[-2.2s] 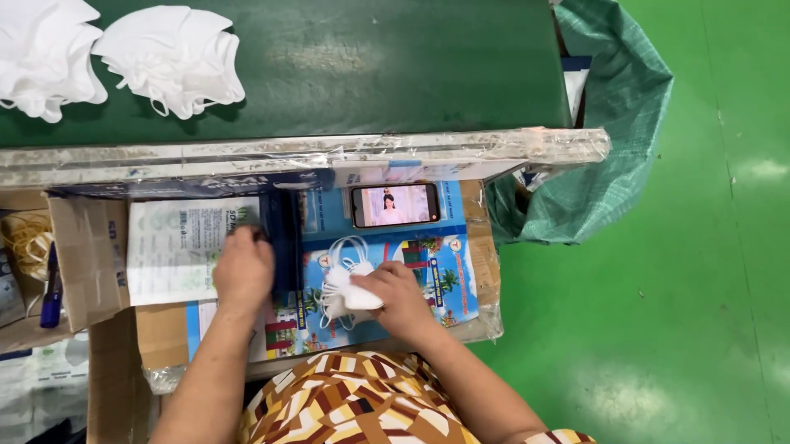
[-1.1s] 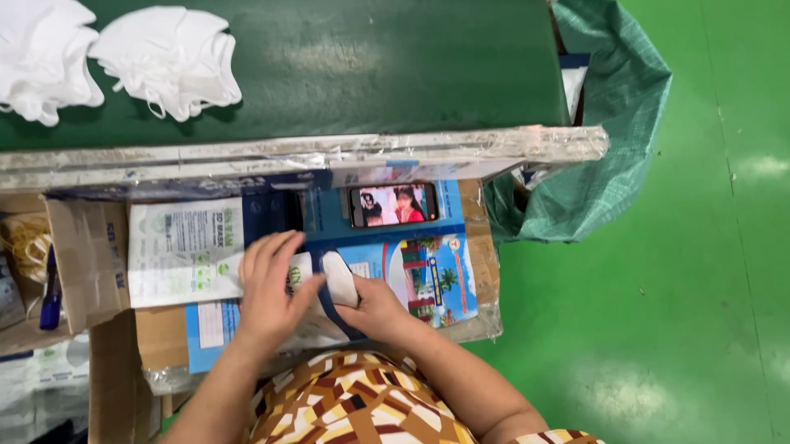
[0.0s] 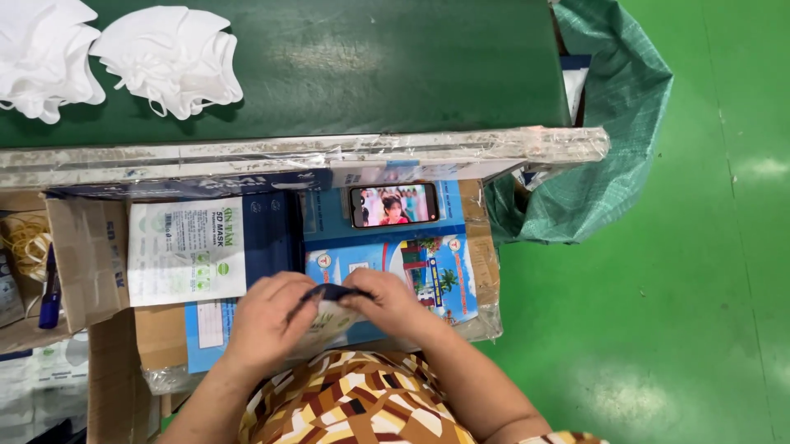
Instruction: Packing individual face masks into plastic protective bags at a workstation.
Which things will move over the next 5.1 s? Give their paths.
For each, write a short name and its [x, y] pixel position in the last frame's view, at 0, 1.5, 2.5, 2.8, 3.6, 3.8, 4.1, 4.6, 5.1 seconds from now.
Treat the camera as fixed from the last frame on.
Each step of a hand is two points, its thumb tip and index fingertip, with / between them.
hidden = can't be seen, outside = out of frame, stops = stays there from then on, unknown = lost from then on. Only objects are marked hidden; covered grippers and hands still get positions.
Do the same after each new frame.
stack of white face masks: [172, 60] [172, 60] [349, 269] [359, 284] [421, 312] [364, 267] [352, 281] [334, 296] [332, 286]
white and navy plastic mask bag: [323, 321] [489, 132] hidden hidden hidden hidden hidden hidden hidden
white and navy plastic mask bag: [207, 249] [207, 249] [207, 249] [207, 249] [203, 246] [206, 247] [205, 251] [276, 267] [300, 315]
left hand: [318, 306]/[319, 290] [293, 169]/[266, 120] [329, 293]/[317, 249] [342, 303]/[346, 245] [262, 249]/[256, 231] [260, 251]/[251, 227] [243, 237]/[229, 230] [310, 296]/[300, 290] [307, 271]/[295, 252]
right hand: [342, 301]/[343, 295] [448, 231]/[427, 232] [369, 281]/[368, 255] [358, 300]/[372, 257] [395, 287]/[392, 282] [380, 285]/[379, 261] [369, 304]/[353, 279] [332, 286]/[339, 273] [332, 315]/[327, 296]

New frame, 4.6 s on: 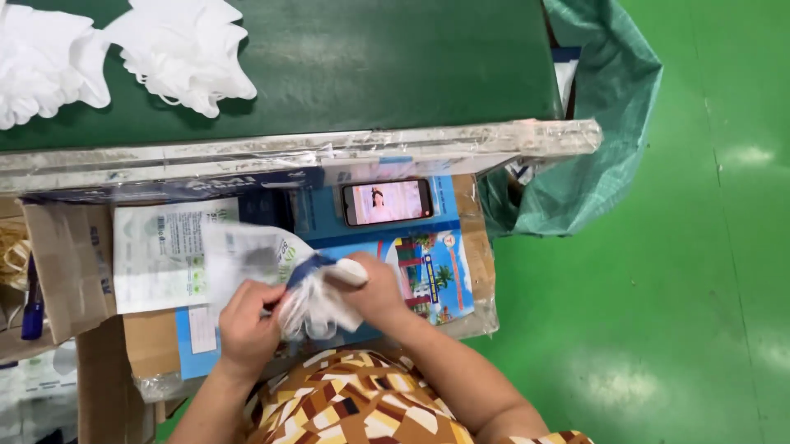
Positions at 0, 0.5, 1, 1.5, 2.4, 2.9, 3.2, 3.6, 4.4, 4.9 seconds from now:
stack of white face masks: [183, 52] [183, 52] [183, 52] [183, 52] [315, 23] [345, 255] [352, 273] [357, 272] [356, 281] [365, 264]
white and navy plastic mask bag: [262, 269] [289, 317] [295, 308] [314, 316] [553, 22] hidden hidden hidden hidden hidden
left hand: [300, 297]/[289, 291] [295, 272]/[283, 252] [283, 271]/[283, 269] [314, 294]/[313, 286] [329, 69]/[328, 33] [321, 273]/[294, 218] [333, 307]/[343, 240] [325, 285]/[345, 249] [347, 294]/[360, 248] [249, 252]/[242, 235]
right hand: [323, 285]/[329, 272] [323, 315]/[317, 295] [323, 315]/[318, 300] [334, 297]/[335, 292] [377, 279]/[368, 271] [363, 272]/[369, 240] [347, 299]/[366, 247] [346, 296]/[386, 237] [350, 295]/[352, 270] [373, 273]/[372, 263]

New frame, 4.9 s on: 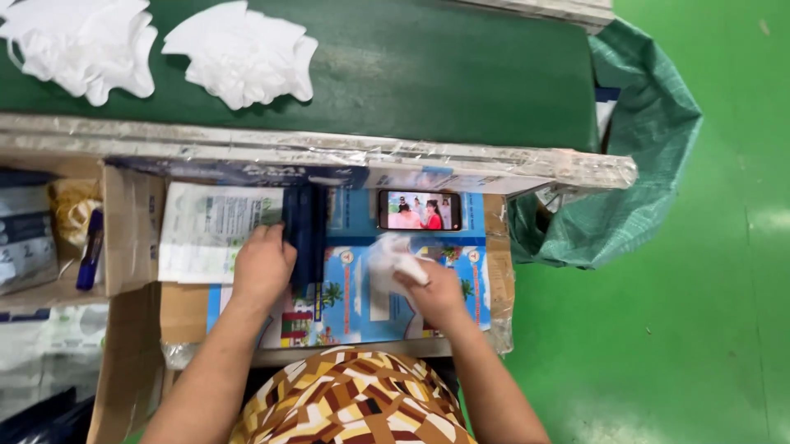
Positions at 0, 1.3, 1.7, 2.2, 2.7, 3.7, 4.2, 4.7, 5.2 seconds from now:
stack of white face masks: [397, 264] [356, 273] hidden hidden hidden hidden hidden hidden hidden
stack of white face masks: [242, 54] [242, 54] [242, 54] [242, 54] [242, 54] [388, 259] [376, 292] [477, 360] [364, 301]
white and navy plastic mask bag: [235, 234] [351, 300] [352, 294] [369, 309] [427, 192] [596, 58] stops
white and navy plastic mask bag: hidden [264, 231] [264, 231] [264, 231] [264, 231] [264, 231] [264, 231] [242, 233] [260, 239]
left hand: [286, 241]/[282, 224] [337, 260]/[332, 247] [341, 272]/[336, 271] [341, 295]/[341, 286] [315, 187]/[291, 149] [350, 280]/[334, 212] [356, 298]/[371, 251] [298, 247]/[295, 229] [281, 237]/[275, 241]
right hand: [399, 276]/[399, 267] [354, 305]/[349, 282] [356, 324]/[349, 310] [357, 294]/[354, 288] [448, 244]/[439, 242] [398, 277]/[404, 256] [367, 306]/[368, 271] [410, 308]/[402, 299] [371, 313]/[367, 288]

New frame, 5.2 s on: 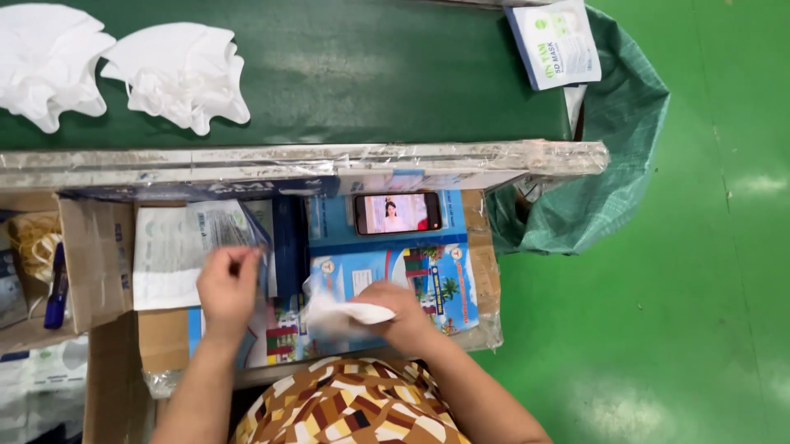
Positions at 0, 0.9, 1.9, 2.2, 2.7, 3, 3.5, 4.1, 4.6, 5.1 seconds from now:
stack of white face masks: [346, 311] [336, 280] hidden hidden hidden hidden hidden hidden hidden hidden
stack of white face masks: [179, 75] [179, 75] [179, 75] [179, 75] [179, 75] [179, 75] [235, 76] [361, 291] [367, 293] [405, 340]
white and navy plastic mask bag: [235, 257] [283, 294] [330, 323] [333, 325] [324, 323] [467, 131] [520, 83] [520, 83] hidden hidden
left hand: [262, 250]/[257, 254] [321, 295]/[292, 241] [312, 299]/[318, 290] [322, 312]/[327, 299] [313, 308]/[318, 298] [237, 159]/[187, 113] [231, 111]/[229, 91] [343, 311]/[348, 251] [347, 305]/[357, 255] [305, 264]/[306, 242]
right hand: [358, 320]/[353, 295] [340, 312]/[332, 297] [353, 313]/[342, 302] [345, 316]/[343, 286] [355, 313]/[359, 306] [424, 240]/[413, 227] [372, 286]/[367, 273] [359, 313]/[371, 261] [355, 309]/[365, 270] [423, 319]/[402, 311]

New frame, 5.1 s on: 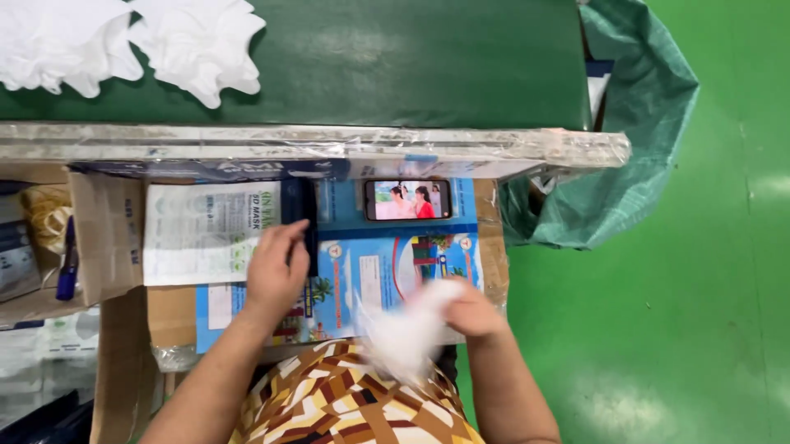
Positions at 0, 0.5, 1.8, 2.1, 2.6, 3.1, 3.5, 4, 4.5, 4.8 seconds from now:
stack of white face masks: [407, 327] [363, 266] [341, 273] [337, 288] hidden hidden hidden hidden hidden hidden
stack of white face masks: [197, 46] [197, 46] [197, 46] [197, 46] [197, 46] [197, 46] [197, 46] [295, 170] [363, 280] [371, 269]
white and navy plastic mask bag: [222, 232] [223, 236] [326, 292] [329, 307] [345, 308] [350, 308] [466, 118] [594, 47] [594, 47] hidden
left hand: [308, 248]/[309, 226] [289, 238]/[280, 213] [312, 264]/[300, 241] [310, 273]/[310, 272] [317, 292]/[321, 279] [314, 297]/[317, 288] [260, 123]/[201, 50] [262, 196]/[267, 177] [343, 302]/[342, 238] [345, 285]/[354, 235]
right hand: [426, 307]/[405, 298] [377, 292]/[367, 262] [337, 302]/[326, 288] [345, 307]/[332, 297] [347, 298]/[344, 285] [347, 300]/[349, 294] [441, 217]/[431, 207] [392, 264]/[391, 230] [363, 302]/[386, 246] [369, 291]/[385, 247]

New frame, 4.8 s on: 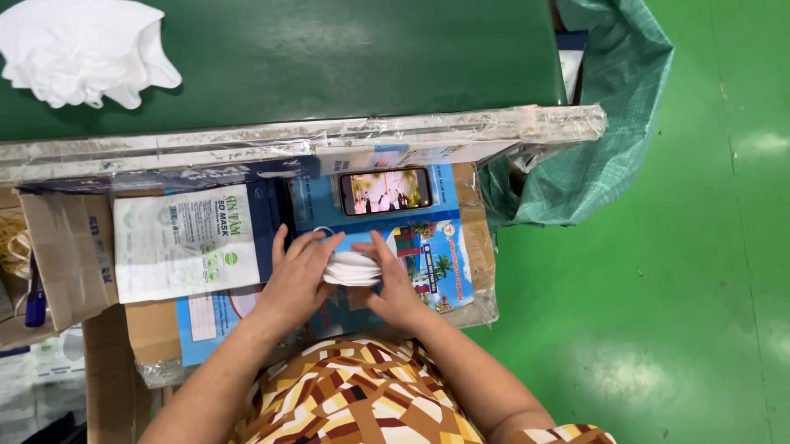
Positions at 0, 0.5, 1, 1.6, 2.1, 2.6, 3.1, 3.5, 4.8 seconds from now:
stack of white face masks: [352, 266] [357, 281] [352, 277] [365, 267] [306, 296] [322, 260] [315, 274] hidden hidden
stack of white face masks: [86, 52] [86, 52] [86, 52] [86, 52] [86, 52] [86, 52] [86, 52] [86, 52] [159, 38]
white and navy plastic mask bag: [196, 242] [196, 242] [196, 242] [194, 243] [266, 245] [256, 252] [294, 310] [300, 300] [547, 12]
left hand: [332, 283]/[336, 232] [343, 285]/[351, 249] [333, 286]/[351, 243] [259, 239]/[250, 224] [307, 292]/[296, 279] [308, 280]/[301, 279] [280, 271]/[278, 271] [288, 279]/[284, 271] [193, 88]/[186, 59]
right hand: [356, 287]/[369, 242] [355, 289]/[363, 268] [350, 285]/[342, 264] [374, 275]/[373, 258] [320, 297]/[322, 278] [327, 284]/[322, 264] [329, 307]/[317, 291] [329, 305]/[323, 283] [379, 262]/[370, 250]

